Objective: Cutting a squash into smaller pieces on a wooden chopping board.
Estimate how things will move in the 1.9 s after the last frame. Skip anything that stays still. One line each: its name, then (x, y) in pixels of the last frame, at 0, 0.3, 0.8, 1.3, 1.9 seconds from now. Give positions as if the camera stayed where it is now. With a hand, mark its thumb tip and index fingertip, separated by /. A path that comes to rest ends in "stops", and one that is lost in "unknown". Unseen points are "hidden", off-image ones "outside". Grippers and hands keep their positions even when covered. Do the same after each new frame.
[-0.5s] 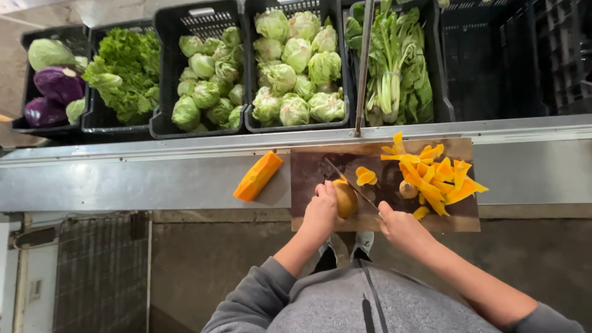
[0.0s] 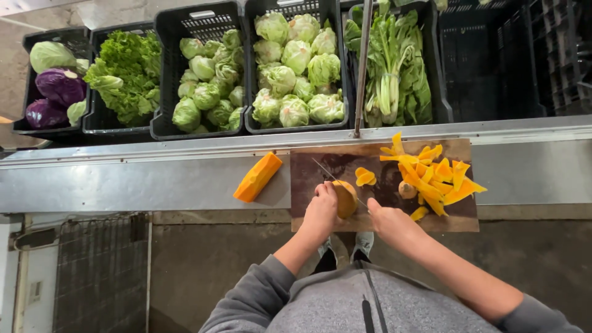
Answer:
left hand: (344, 218)/(326, 183) (342, 215)/(325, 184) (328, 205)/(325, 182) (327, 205)/(328, 187) (332, 218)/(326, 187)

